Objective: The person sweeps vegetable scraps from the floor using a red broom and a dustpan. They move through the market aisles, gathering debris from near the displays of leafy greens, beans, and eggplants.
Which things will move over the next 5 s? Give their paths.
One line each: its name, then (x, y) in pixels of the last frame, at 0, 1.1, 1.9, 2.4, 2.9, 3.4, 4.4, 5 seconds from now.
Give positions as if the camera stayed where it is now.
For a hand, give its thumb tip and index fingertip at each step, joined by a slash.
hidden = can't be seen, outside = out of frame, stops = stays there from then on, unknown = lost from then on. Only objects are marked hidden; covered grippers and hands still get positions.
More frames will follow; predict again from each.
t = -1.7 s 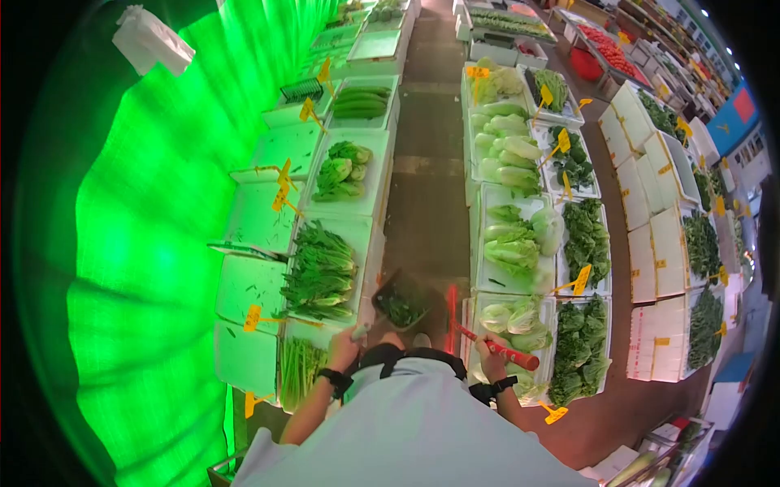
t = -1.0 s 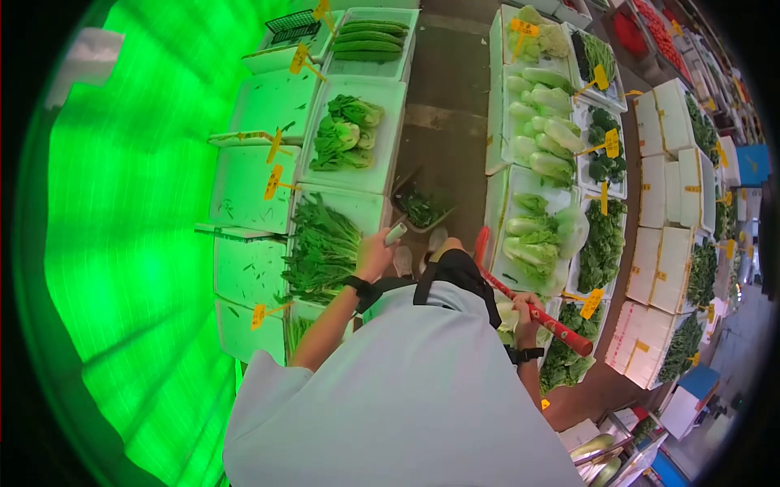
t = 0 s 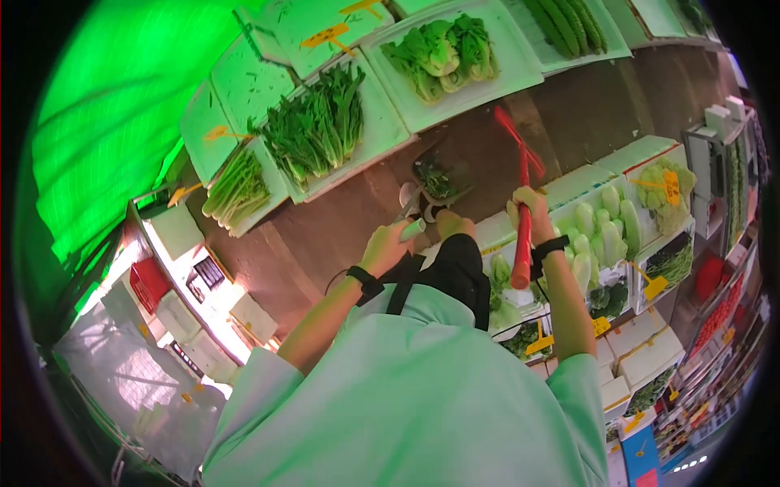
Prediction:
red broom: (525, 189) (462, 207) (463, 228) (445, 221) (434, 249) (452, 229) (471, 251) (548, 261)
long-handled dustpan: (440, 178) (401, 191) (391, 200) (376, 206) (374, 208) (374, 209) (385, 209) (463, 174)
left hand: (413, 236)/(414, 226) (405, 232)/(402, 228) (398, 240)/(394, 237) (394, 243)/(390, 237) (389, 245)/(386, 240) (389, 242)/(386, 238) (393, 258)/(391, 257) (424, 243)/(422, 239)
right hand: (509, 206)/(519, 207) (464, 247)/(469, 244) (476, 272)/(482, 268) (452, 257)/(454, 254) (453, 294)/(456, 291) (453, 262)/(458, 258) (491, 292)/(500, 296) (572, 296)/(568, 304)

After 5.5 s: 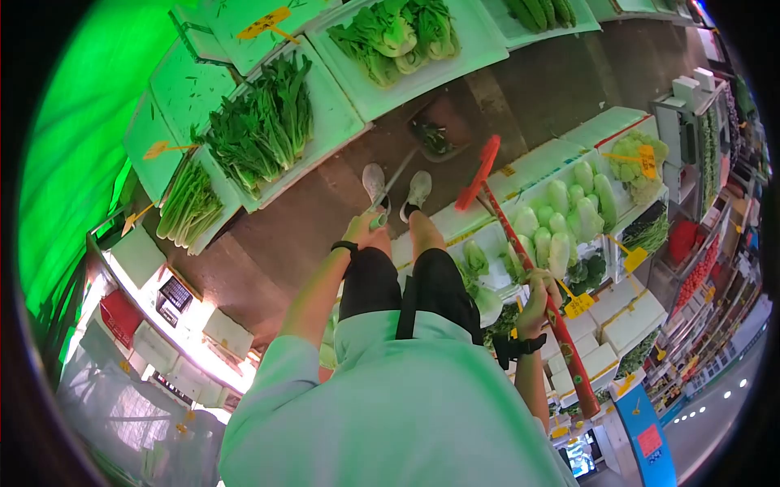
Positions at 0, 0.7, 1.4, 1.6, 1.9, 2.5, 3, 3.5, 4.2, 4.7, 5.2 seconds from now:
red broom: (514, 241) (476, 237) (371, 273) (354, 275) (326, 270) (320, 314) (341, 282) (307, 299) (281, 325) (305, 276) (273, 338)
long-handled dustpan: (439, 130) (363, 192) (297, 244) (291, 238) (291, 234) (293, 237) (286, 247) (270, 253) (262, 256) (263, 256) (260, 264)
left hand: (381, 227)/(381, 215) (352, 273)/(347, 260) (301, 288)/(298, 279) (301, 284)/(298, 276) (314, 280)/(310, 273) (303, 282)/(300, 276) (280, 299)/(280, 293) (285, 293)/(284, 287) (273, 293)/(274, 288) stops
right hand: (537, 280)/(532, 287) (487, 260)/(491, 265) (375, 288)/(379, 294) (358, 291)/(360, 296) (322, 288)/(328, 292) (325, 343)/(332, 346) (336, 301)/(343, 303) (305, 327)/(308, 325) (291, 357)/(293, 357) (306, 299)/(307, 297) (289, 367)/(289, 368)

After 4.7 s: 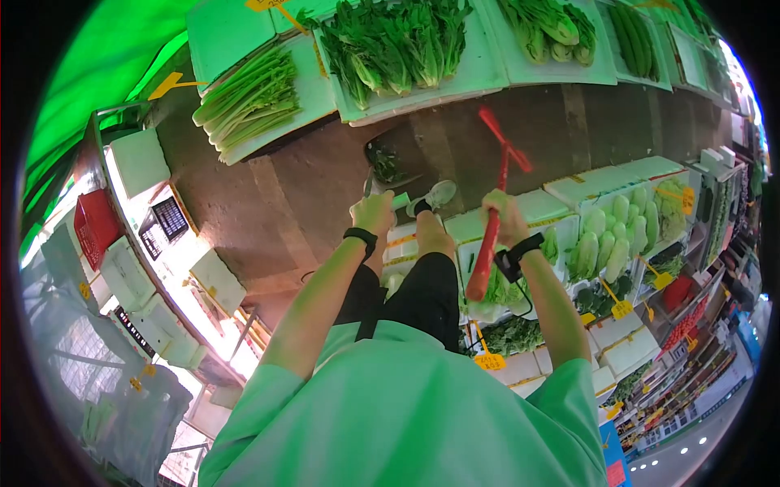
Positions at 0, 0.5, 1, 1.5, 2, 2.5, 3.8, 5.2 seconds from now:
red broom: (501, 183) (459, 251) (545, 310) (627, 322) (655, 290) (692, 238) (719, 175) (723, 168)
long-handled dustpan: (394, 158) (390, 166) (400, 189) (600, 205) (662, 196) (708, 167) (702, 154) (703, 157)
left hand: (387, 211)/(388, 204) (393, 215)/(393, 205) (386, 263)/(387, 247) (525, 248)/(529, 232) (629, 177)/(626, 167) (702, 139)/(698, 132) (701, 149)/(700, 148) (702, 151)/(701, 150)
right hand: (482, 215)/(489, 211) (466, 303)/(476, 302) (564, 358)/(556, 361) (631, 335)/(623, 337) (653, 302)/(646, 307) (693, 245)/(689, 246) (721, 165)/(721, 167) (728, 161)/(728, 164)

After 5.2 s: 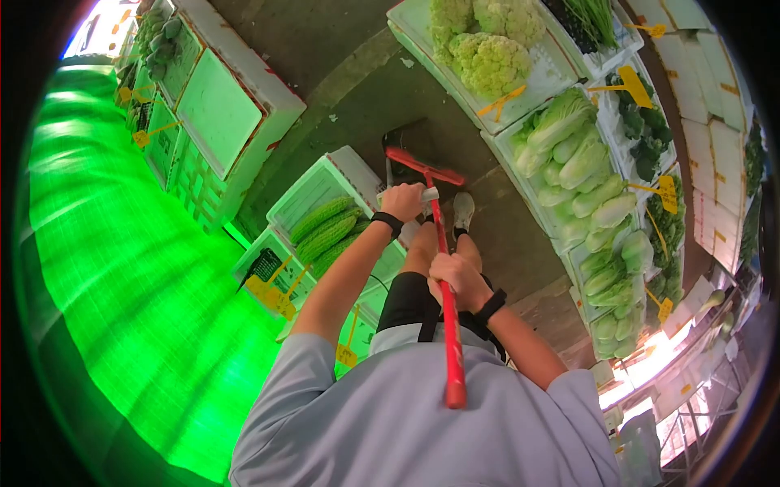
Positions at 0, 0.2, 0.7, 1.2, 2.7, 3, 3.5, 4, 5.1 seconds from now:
red broom: (441, 237) (450, 255) (491, 293) (483, 224) (350, 58) (386, 95) (319, 77) (249, 45) outside
long-handled dustpan: (409, 149) (403, 156) (361, 180) (314, 135) outside outside outside outside outside
left hand: (422, 201)/(419, 194) (403, 206)/(405, 200) (343, 250)/(339, 243) (294, 211)/(290, 209) outside outside outside outside outside
right hand: (433, 285)/(441, 284) (447, 309)/(457, 310) (487, 310)/(496, 314) (486, 239)/(497, 247) (374, 81)/(364, 71) (373, 96)/(369, 93) (279, 83)/(291, 89) (188, 83)/(211, 90) outside

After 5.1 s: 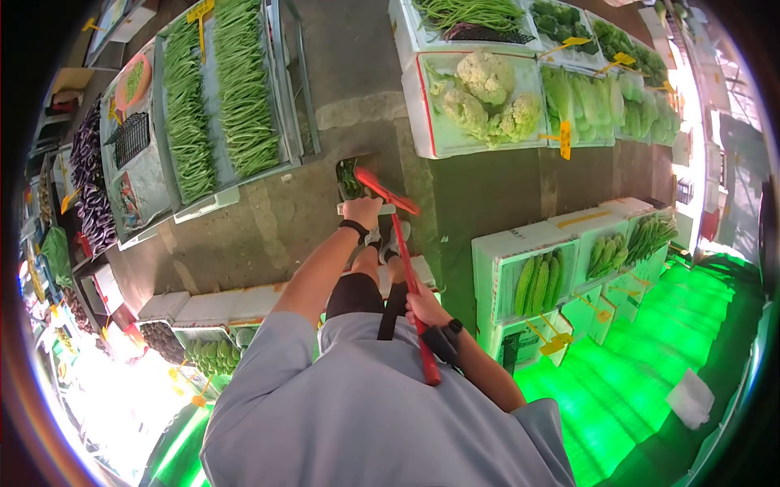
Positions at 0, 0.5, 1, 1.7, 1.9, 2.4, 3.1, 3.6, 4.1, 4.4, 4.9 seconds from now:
red broom: (405, 256) (473, 295) (488, 344) (478, 354) (482, 343) (493, 323) (484, 335) (481, 320) (482, 309) (455, 278) (433, 326)
long-handled dustpan: (358, 178) (375, 185) (414, 204) (441, 216) (433, 214) (411, 205) (427, 196) (430, 217) (432, 229) (418, 201) (398, 189)
left hand: (372, 211)/(375, 206) (345, 225)/(351, 216) (366, 231)/(372, 222) (373, 243)/(376, 233) (365, 240)/(367, 229) (348, 231)/(344, 215) (358, 219)/(356, 206) (365, 216)/(365, 204) (364, 223)/(364, 209) (349, 202)/(349, 191) (342, 184)/(346, 175)
right hand: (408, 298)/(408, 287) (477, 344)/(479, 329) (487, 380)/(485, 376) (468, 375)/(468, 369) (475, 360)/(474, 354) (489, 354)/(489, 342) (473, 347)/(472, 349) (469, 349)/(471, 335) (456, 323)/(461, 317) (439, 295)/(437, 292) (420, 343)/(418, 347)

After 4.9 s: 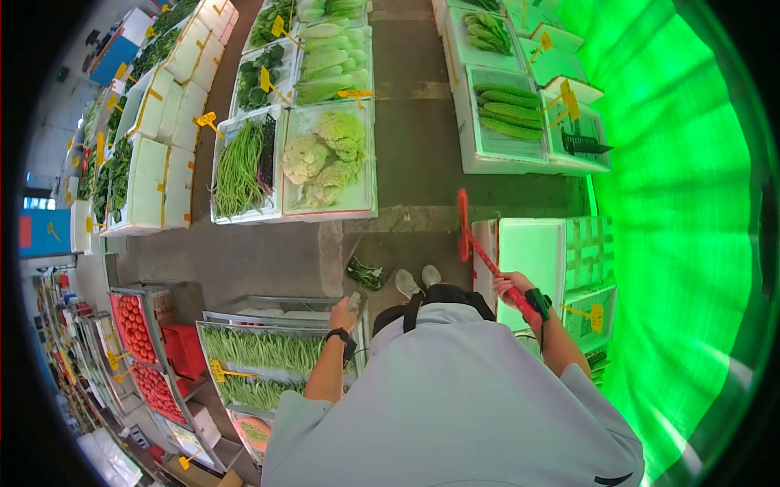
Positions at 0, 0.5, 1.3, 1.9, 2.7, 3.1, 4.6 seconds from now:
red broom: (484, 258) (472, 257) (458, 252) (393, 270) (429, 258) (439, 242) (221, 295)
long-handled dustpan: (369, 264) (377, 265) (362, 253) (346, 248) (328, 273) (344, 296) (352, 358)
left hand: (356, 306)/(352, 301) (350, 312)/(347, 309) (348, 300)/(345, 296) (358, 278)/(357, 271) (347, 311)/(342, 300) (369, 324)/(359, 320) (415, 364)/(418, 368)
right hand: (497, 273)/(499, 276) (469, 270)/(469, 271) (463, 269)/(468, 268) (394, 300)/(393, 296) (451, 275)/(452, 272) (456, 241)/(459, 246) (204, 298)/(205, 294)

